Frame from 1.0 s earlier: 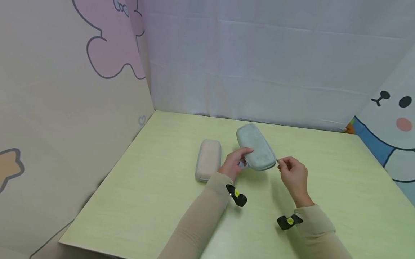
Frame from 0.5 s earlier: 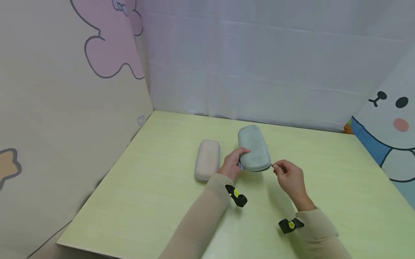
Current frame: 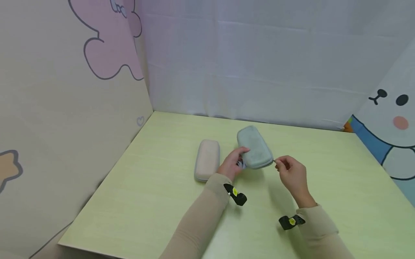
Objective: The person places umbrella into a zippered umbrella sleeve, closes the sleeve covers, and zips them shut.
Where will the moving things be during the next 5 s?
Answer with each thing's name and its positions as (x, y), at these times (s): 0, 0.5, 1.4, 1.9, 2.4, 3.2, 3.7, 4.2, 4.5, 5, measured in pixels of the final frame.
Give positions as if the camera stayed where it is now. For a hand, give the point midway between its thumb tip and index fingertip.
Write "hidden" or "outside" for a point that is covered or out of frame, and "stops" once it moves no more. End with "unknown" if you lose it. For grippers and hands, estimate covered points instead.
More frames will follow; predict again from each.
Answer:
pale green zippered umbrella case: (255, 147) (252, 148) (253, 148) (251, 149) (249, 147) stops
right hand: (276, 162) (278, 160) (276, 161) (280, 156) (275, 162) (271, 166) (275, 161) (268, 167) (265, 168) (261, 169)

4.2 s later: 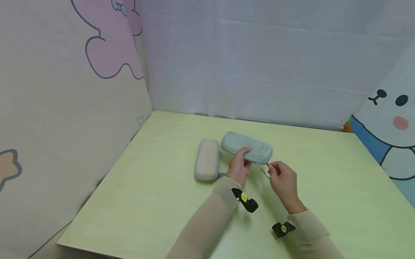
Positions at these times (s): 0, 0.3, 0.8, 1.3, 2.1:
pale green zippered umbrella case: (246, 147) (247, 147) (247, 148) (246, 146) (256, 153)
right hand: (269, 166) (266, 168) (262, 168) (258, 168) (266, 163)

